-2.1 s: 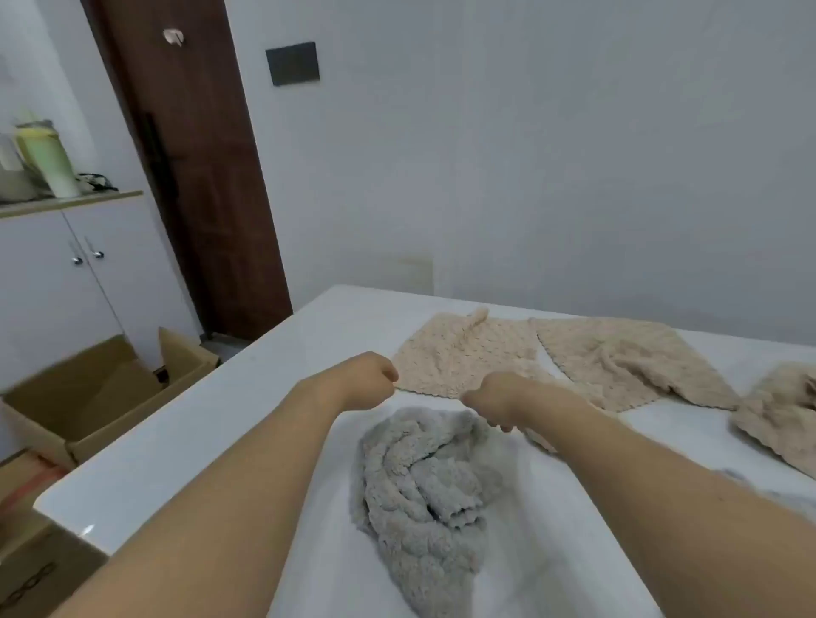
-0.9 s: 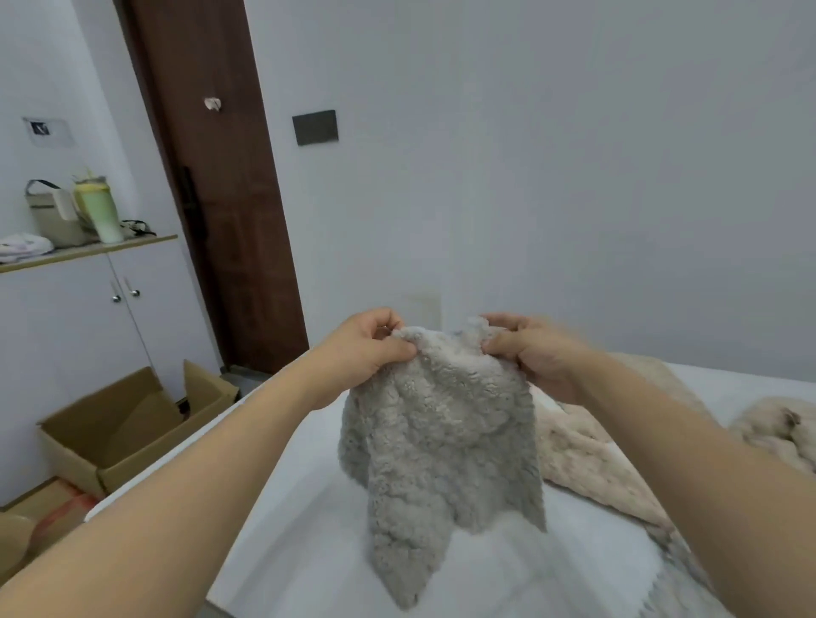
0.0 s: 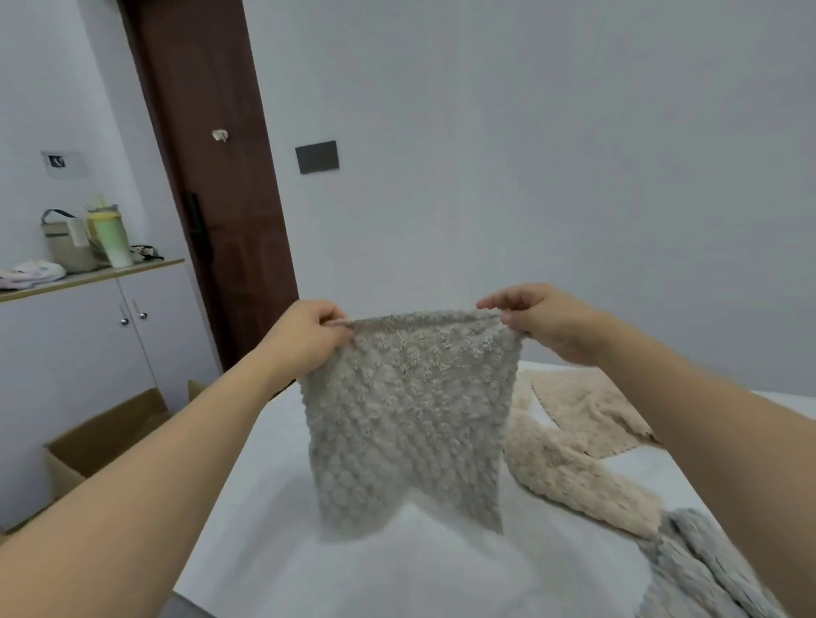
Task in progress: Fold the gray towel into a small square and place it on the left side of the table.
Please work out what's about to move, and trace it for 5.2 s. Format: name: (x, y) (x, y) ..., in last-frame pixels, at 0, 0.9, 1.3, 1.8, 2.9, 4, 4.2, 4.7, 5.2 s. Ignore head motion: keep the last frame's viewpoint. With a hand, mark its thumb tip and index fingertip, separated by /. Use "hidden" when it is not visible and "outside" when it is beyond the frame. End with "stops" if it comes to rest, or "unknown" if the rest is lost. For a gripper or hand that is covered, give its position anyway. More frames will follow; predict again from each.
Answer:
gray textured towel: (411, 414) (428, 564) (412, 528) (410, 525) (407, 517) (427, 512) (413, 515) (427, 507) (410, 514)
left hand: (353, 330)/(351, 335) (362, 583)/(348, 580) (355, 495)/(357, 494) (354, 488)/(356, 490) (336, 484)/(342, 489) (421, 510)/(411, 475) (382, 525)/(367, 483) (429, 511)/(415, 475) (389, 566)/(378, 499)
right hand: (504, 317)/(480, 312) (517, 492)/(495, 510) (484, 469)/(477, 458) (482, 462)/(482, 465) (487, 453)/(481, 454) (457, 488)/(455, 457) (464, 489)/(464, 457) (446, 489)/(458, 457) (452, 491)/(461, 463)

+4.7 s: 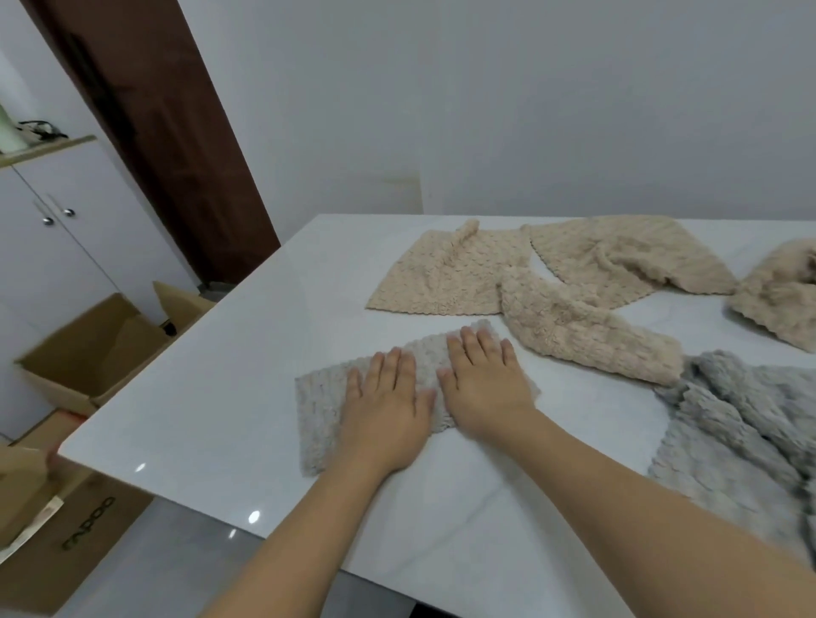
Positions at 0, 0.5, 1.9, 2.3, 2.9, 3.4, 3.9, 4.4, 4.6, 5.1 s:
gray textured towel: (423, 382) (405, 391) (456, 377) (458, 374) (449, 381) (450, 383) (455, 390) (451, 391) (445, 392) (436, 391)
left hand: (426, 386)/(408, 350) (387, 445)/(368, 380) (439, 330)/(444, 330) (457, 327)/(454, 329) (436, 323)/(427, 338) (443, 330)/(431, 347) (441, 339)/(413, 358) (424, 366)/(416, 372) (422, 368)/(411, 374) (399, 375)/(388, 368)
right hand: (444, 362)/(454, 327) (451, 363)/(458, 334) (507, 359)/(515, 381) (491, 359)/(512, 377) (502, 356)/(501, 368) (498, 353)/(504, 373) (499, 357)/(498, 354) (488, 353)/(472, 331) (476, 365)/(465, 343) (479, 362)/(467, 344)

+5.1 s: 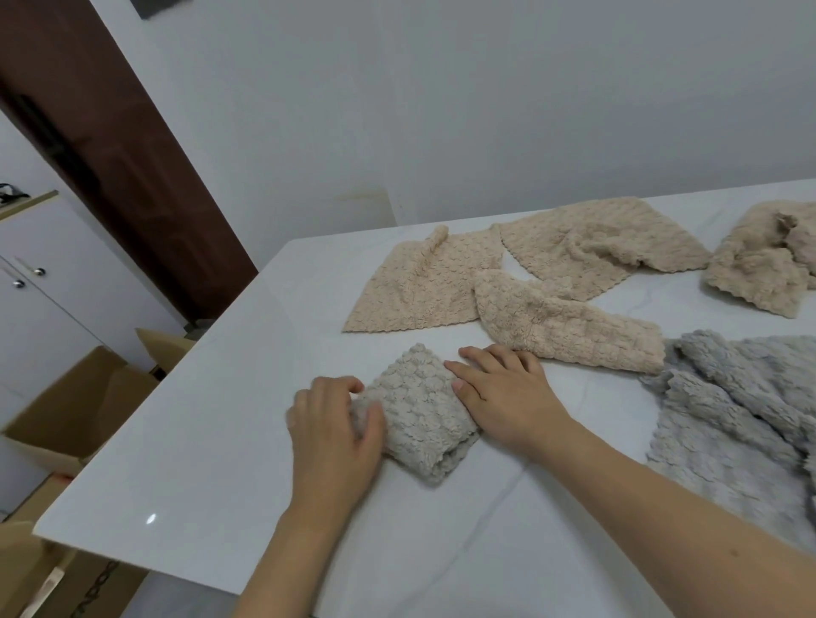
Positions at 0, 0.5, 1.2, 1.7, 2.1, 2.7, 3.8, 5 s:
gray textured towel: (417, 412) (412, 400) (410, 400) (414, 410) (416, 407) (436, 408) (310, 385) (238, 326)
left hand: (375, 401)/(363, 395) (429, 454)/(418, 425) (418, 467)/(422, 413) (416, 418)/(412, 426) (453, 502)/(419, 426) (411, 361)/(396, 382) (276, 374)/(290, 379) (215, 308)/(215, 316)
right hand: (457, 375)/(445, 356) (457, 378)/(445, 356) (457, 378)/(445, 356) (457, 377)/(445, 356) (455, 380)/(470, 372) (453, 371)/(477, 371) (354, 319)/(364, 327) (270, 294)/(277, 301)

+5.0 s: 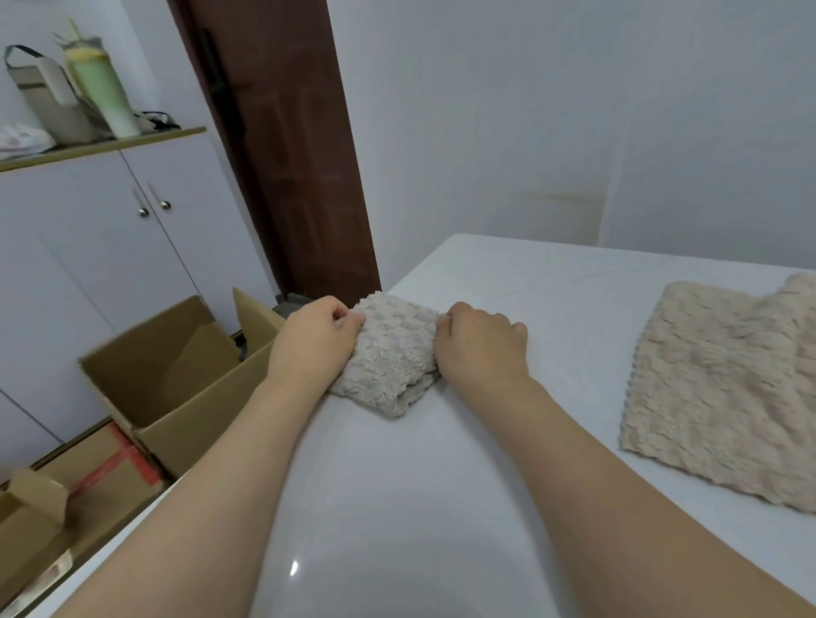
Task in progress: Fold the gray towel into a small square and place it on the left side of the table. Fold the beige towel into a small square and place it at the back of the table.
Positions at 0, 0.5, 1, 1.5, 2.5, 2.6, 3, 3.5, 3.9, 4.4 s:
gray textured towel: (388, 350) (390, 351) (408, 350) (385, 353) stops
beige textured towel: (739, 382) (739, 382) (739, 382) (791, 374) (740, 392) (746, 418) (797, 547) hidden outside (585, 534)
left hand: (357, 309)/(352, 320) (405, 338)/(378, 307) (411, 303)/(377, 282) (758, 482)/(722, 381) (734, 514)/(701, 494) (771, 570)/(739, 550) outside unknown
right hand: (453, 313)/(454, 325) (455, 317)/(459, 322) (548, 322)/(536, 296) outside outside outside outside unknown

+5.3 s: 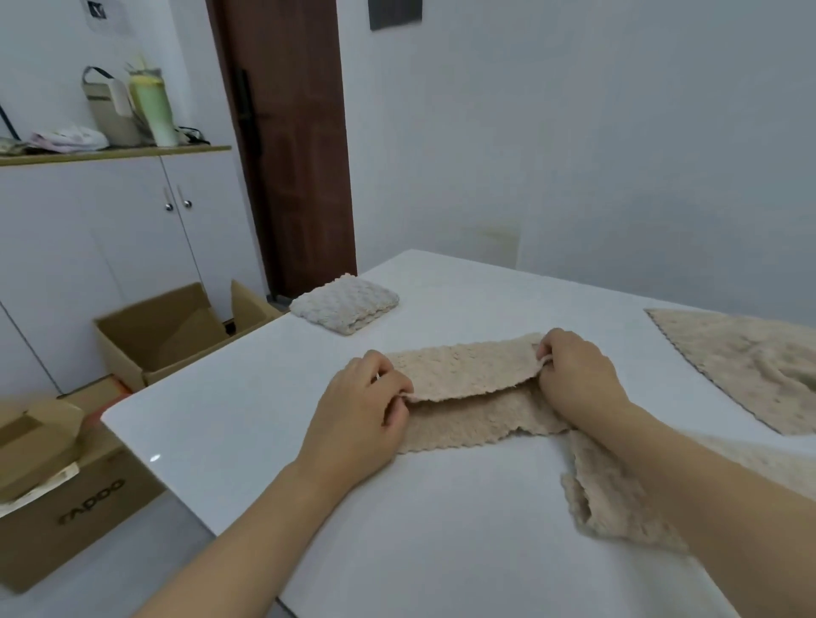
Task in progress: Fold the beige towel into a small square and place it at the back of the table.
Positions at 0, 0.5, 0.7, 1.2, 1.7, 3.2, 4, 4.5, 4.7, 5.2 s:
beige textured towel: (468, 389) (469, 384) (468, 381) (470, 391) (465, 385) (458, 380) (501, 318) (500, 321) (501, 316) (516, 314)
left hand: (395, 396)/(406, 392) (416, 406)/(411, 403) (407, 401)/(406, 393) (382, 405)/(390, 403) (403, 400)/(405, 400) (381, 374)/(369, 407) (450, 285)/(443, 297) (437, 298)/(437, 301) (432, 295)/(423, 313) (442, 294)/(435, 311)
right hand: (559, 366)/(542, 358) (567, 391)/(545, 377) (556, 380)/(542, 379) (558, 399)/(551, 400) (516, 432)/(522, 398) (532, 411)/(512, 396) (590, 297)/(583, 286) (588, 278)/(583, 290) (593, 266)/(590, 268) (624, 254)/(622, 248)

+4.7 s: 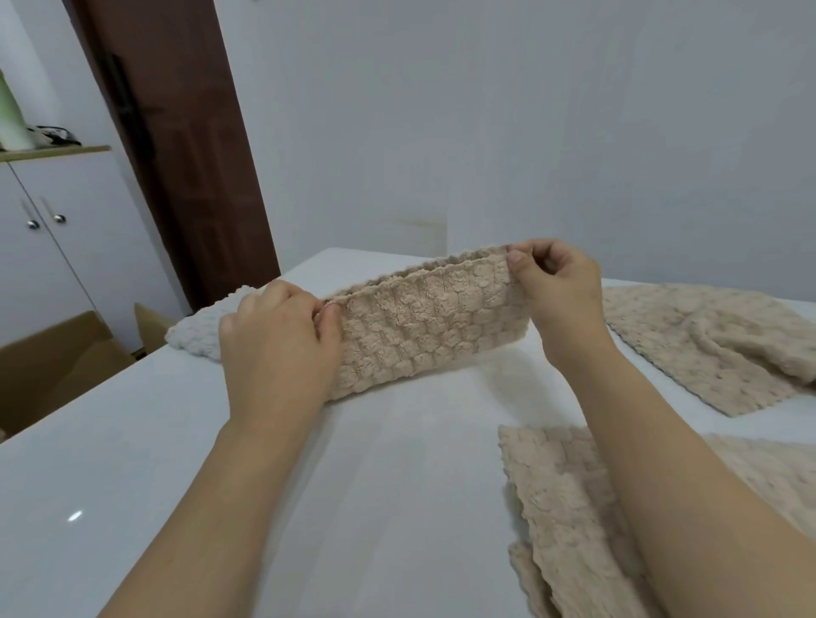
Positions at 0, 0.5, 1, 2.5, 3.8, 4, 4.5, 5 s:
beige textured towel: (414, 322) (431, 319) (437, 312) (455, 362) (447, 369) (453, 362) (435, 372) (442, 358)
left hand: (325, 307)/(317, 331) (337, 305)/(329, 327) (334, 292)/(326, 312) (418, 384)/(418, 344) (392, 422)/(404, 397) (396, 371)/(410, 359) (393, 334)/(394, 301) (388, 360)/(395, 318)
right hand: (513, 250)/(510, 252) (545, 232)/(543, 225) (573, 224)/(558, 223) (465, 341)/(477, 318) (508, 339)/(512, 317) (487, 347)/(496, 323) (437, 375)/(456, 354) (495, 351)/(501, 353)

